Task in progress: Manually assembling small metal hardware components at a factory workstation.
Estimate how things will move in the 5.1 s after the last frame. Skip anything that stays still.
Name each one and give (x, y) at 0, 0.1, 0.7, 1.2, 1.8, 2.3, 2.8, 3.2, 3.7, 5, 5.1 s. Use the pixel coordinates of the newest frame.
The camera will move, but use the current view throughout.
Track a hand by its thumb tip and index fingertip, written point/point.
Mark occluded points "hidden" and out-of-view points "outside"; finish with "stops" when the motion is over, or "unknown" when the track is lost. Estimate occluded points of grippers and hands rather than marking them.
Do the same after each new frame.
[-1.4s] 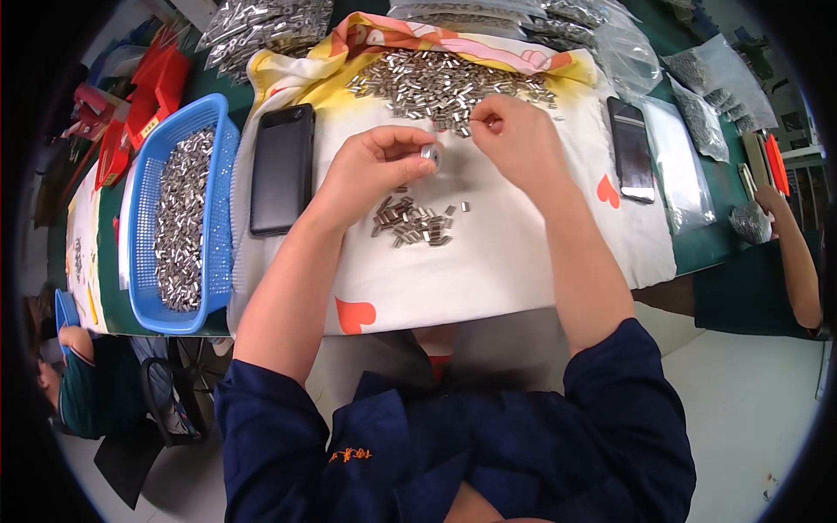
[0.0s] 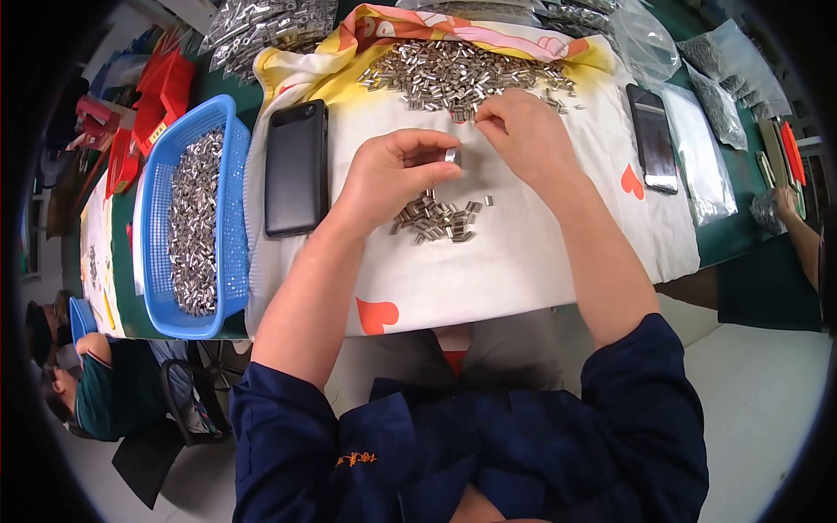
round silver ring gauge: (452, 156) (455, 155) (442, 140) (455, 160) (444, 143) (443, 140) (453, 161) (445, 147) (445, 148) (434, 140) (434, 141)
small metal sleeve: hidden (473, 122) (449, 142) hidden hidden hidden hidden hidden hidden hidden hidden
small metal sleeve: hidden hidden hidden hidden hidden hidden (512, 132) (456, 142) (451, 148) hidden hidden
left hand: (451, 168)/(454, 145) (452, 168)/(455, 145) (444, 151)/(442, 129) (453, 170)/(453, 148) (443, 149)/(443, 126) (442, 150)/(442, 128) (450, 176)/(454, 151) (441, 154)/(442, 131) (440, 155)/(441, 132) (413, 131)/(424, 118) (412, 134)/(423, 122)
right hand: (487, 122)/(486, 116) (489, 124)/(486, 123) (466, 147)/(463, 140) (495, 120)/(496, 111) (471, 139)/(468, 135) (464, 146)/(459, 138) (523, 121)/(523, 116) (478, 138)/(470, 137) (468, 148)/(465, 143) (448, 157)/(441, 129) (450, 156)/(445, 136)

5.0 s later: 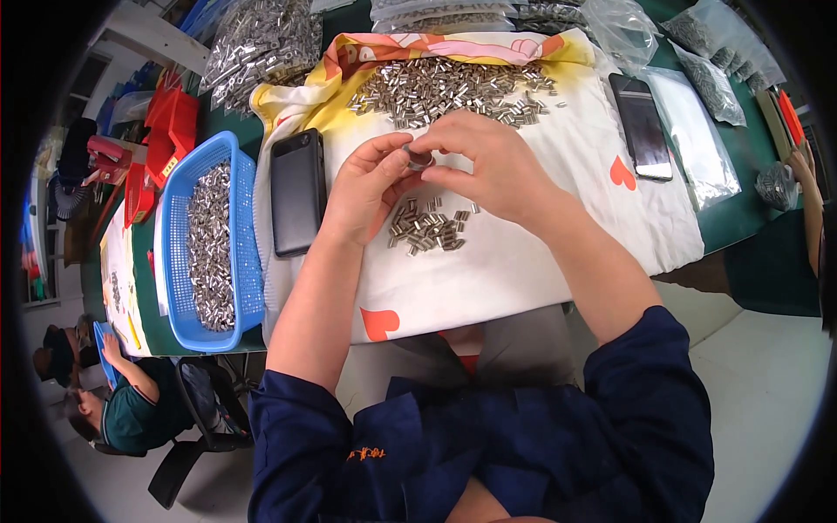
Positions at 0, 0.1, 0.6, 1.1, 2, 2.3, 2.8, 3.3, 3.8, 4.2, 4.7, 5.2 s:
round silver ring gauge: (417, 157) (417, 158) (414, 155) (410, 150) (557, 207) (570, 210) (564, 208) (538, 194) (524, 178) (483, 172) (390, 200) (456, 210)
left hand: (398, 150)/(408, 136) (397, 153)/(407, 140) (397, 155)/(399, 139) (401, 157)/(404, 138) (559, 205)/(563, 194) (564, 211)/(572, 193) (548, 226)/(558, 206) (524, 214)/(519, 200) (521, 191)/(519, 155) (486, 191)/(482, 156) (395, 218)/(388, 184) (449, 221)/(454, 187)
right hand: (430, 172)/(420, 147) (431, 171)/(425, 153) (430, 167)/(423, 147) (431, 161)/(428, 147) (589, 162)/(534, 149) (584, 174)/(547, 157) (578, 169)/(529, 150) (560, 169)/(510, 155) (538, 185)/(527, 171) (550, 174)/(550, 167) (655, 26)/(651, 16) (480, 129)/(475, 126)

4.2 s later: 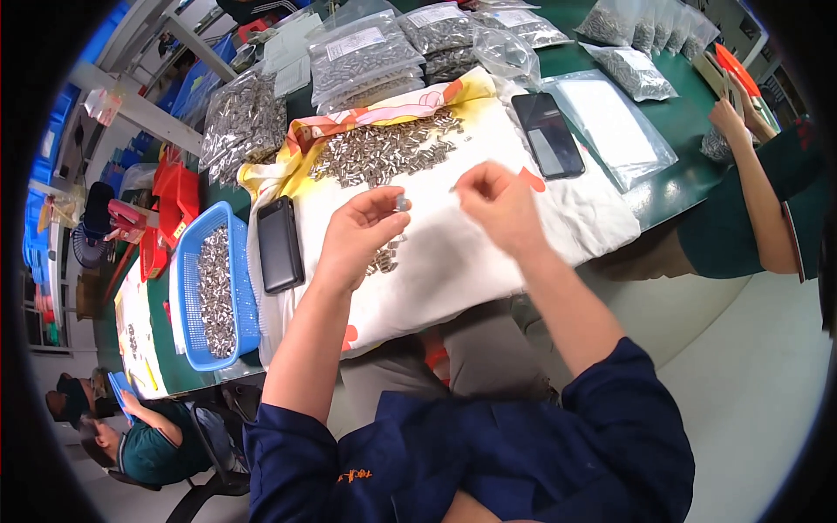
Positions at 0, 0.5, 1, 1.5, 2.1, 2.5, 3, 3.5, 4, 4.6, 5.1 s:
round silver ring gauge: (403, 204) (344, 238) (394, 238) (374, 224) (366, 206) (375, 218) (378, 220) (378, 219) (367, 210) (367, 209) (381, 221)
small metal sleeve: hidden hidden hidden (388, 184) (365, 207) hidden hidden hidden hidden hidden hidden
small metal sleeve: hidden hidden hidden hidden hidden hidden hidden (399, 178) (376, 192) (365, 209) hidden
left hand: (405, 218)/(402, 192) (348, 250)/(343, 226) (389, 247)/(390, 221) (373, 239)/(376, 214) (366, 220)/(364, 197) (374, 227)/(374, 204) (379, 232)/(379, 211) (377, 232)/(377, 211) (365, 220)/(364, 198) (367, 220)/(366, 200) (381, 233)/(382, 211)
right hand: (460, 195)/(459, 189) (527, 38)/(525, 31) (413, 172)/(410, 170) (398, 185)/(400, 183) (374, 205)/(370, 201) (385, 199)/(383, 190) (404, 177)/(402, 176) (414, 174)/(408, 172) (384, 191)/(383, 188) (376, 207)/(374, 202) (403, 172)/(397, 172)

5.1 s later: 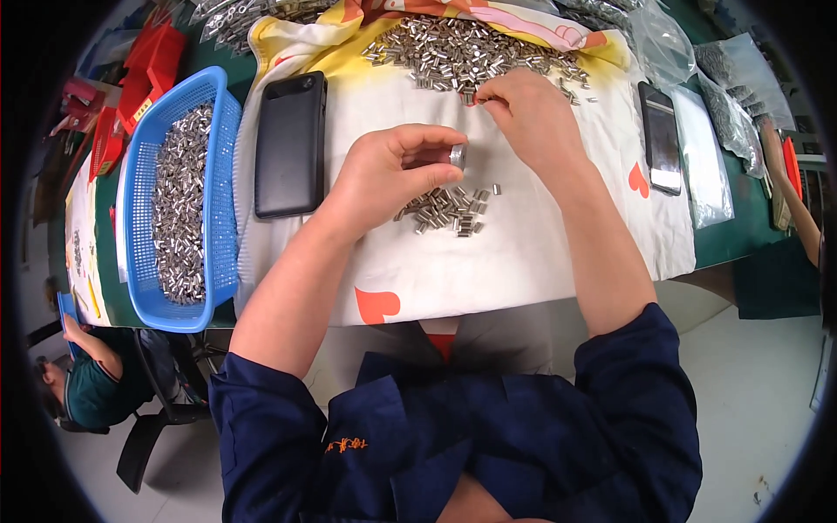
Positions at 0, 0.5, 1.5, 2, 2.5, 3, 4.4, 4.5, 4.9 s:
round silver ring gauge: (458, 157) (448, 145) (465, 175) (459, 164) (459, 163) (442, 135) (454, 156) (442, 136) (439, 133)
small metal sleeve: hidden hidden hidden hidden (481, 90) (452, 133) hidden hidden hidden
small metal sleeve: hidden hidden hidden hidden hidden hidden (470, 107) (461, 125) (445, 137)
left hand: (455, 173)/(461, 143) (442, 161)/(446, 130) (452, 193)/(463, 161) (457, 181)/(462, 154) (457, 179)/(463, 152) (438, 145)/(440, 115) (449, 167)/(455, 137) (437, 148)/(441, 117) (438, 146)/(437, 119)
right hand: (496, 102)/(487, 98) (495, 100)/(491, 97) (504, 97)/(501, 91) (493, 106)/(487, 102) (497, 86)/(495, 85) (466, 132)/(460, 126) (492, 104)/(487, 96) (481, 120)/(472, 114) (460, 138)/(455, 126)

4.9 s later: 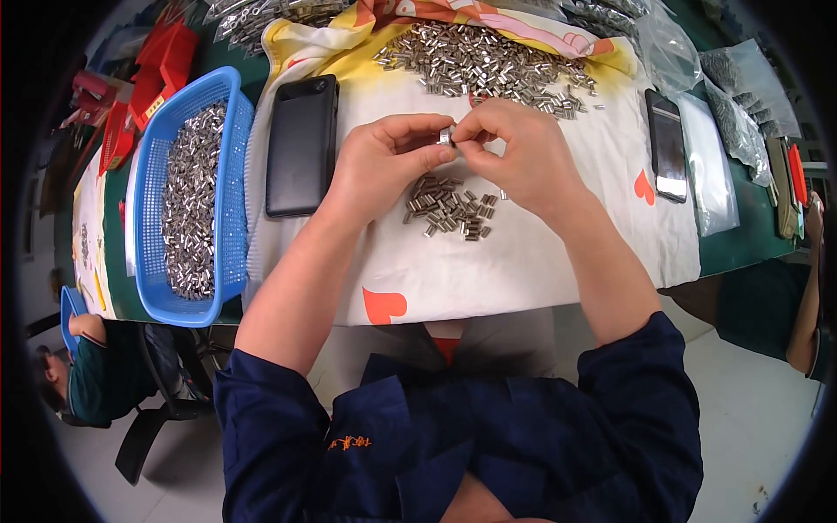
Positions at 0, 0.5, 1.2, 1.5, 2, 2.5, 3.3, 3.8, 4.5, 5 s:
round silver ring gauge: (447, 137) (472, 169) (448, 137) (450, 140) (463, 156) (459, 145) (450, 136) (460, 147) (452, 135) (450, 133)
small metal sleeve: hidden (476, 111) (458, 133) (456, 142) hidden hidden hidden hidden hidden hidden
left hand: (446, 151)/(446, 124) (470, 185)/(477, 157) (445, 144)/(447, 116) (445, 152)/(447, 124) (462, 170)/(466, 142) (458, 157)/(460, 131) (447, 149)/(446, 125) (462, 160)/(463, 135) (445, 142)/(449, 116) (449, 146)/(449, 120)
right hand: (468, 143)/(464, 131) (483, 116)/(482, 109) (474, 133)/(464, 123) (473, 143)/(468, 131) (493, 125)/(489, 112) (496, 112)/(496, 110) (473, 144)/(471, 138) (482, 137)/(474, 125) (481, 132)/(475, 126) (474, 139)/(472, 132)

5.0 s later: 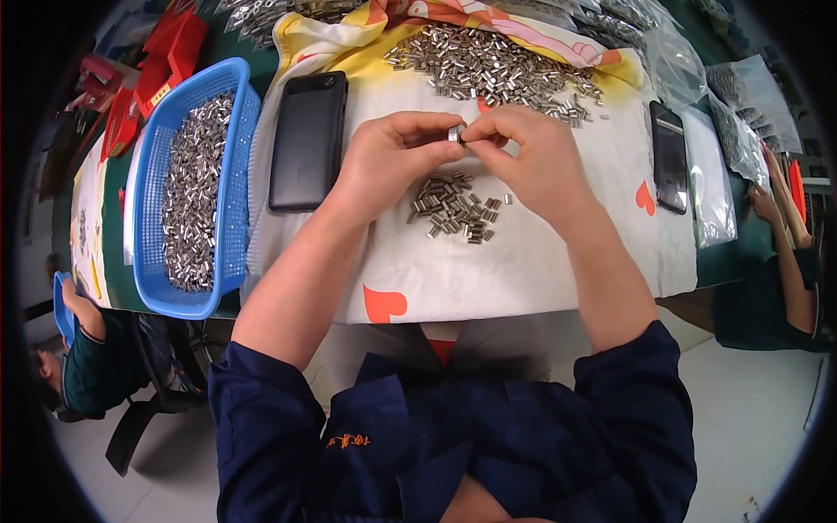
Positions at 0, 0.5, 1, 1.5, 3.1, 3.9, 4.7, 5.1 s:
round silver ring gauge: (456, 136) (478, 168) (463, 145) (452, 136) (455, 137) (468, 157) (455, 133) (460, 144)
small metal sleeve: hidden hidden (478, 101) (460, 140) hidden hidden hidden hidden
small metal sleeve: hidden hidden hidden hidden hidden (475, 100) (462, 137) (468, 145)
left hand: (456, 149)/(456, 123) (474, 181)/(480, 157) (459, 156)/(464, 132) (451, 150)/(451, 125) (455, 151)/(458, 125) (465, 168)/(471, 144) (452, 146)/(455, 122) (457, 157)/(459, 132)
right hand: (481, 142)/(479, 136) (486, 103)/(481, 89) (490, 117)/(491, 114) (474, 144)/(472, 134) (476, 146)/(474, 137) (486, 116)/(486, 111) (480, 142)/(477, 133) (486, 143)/(481, 133)

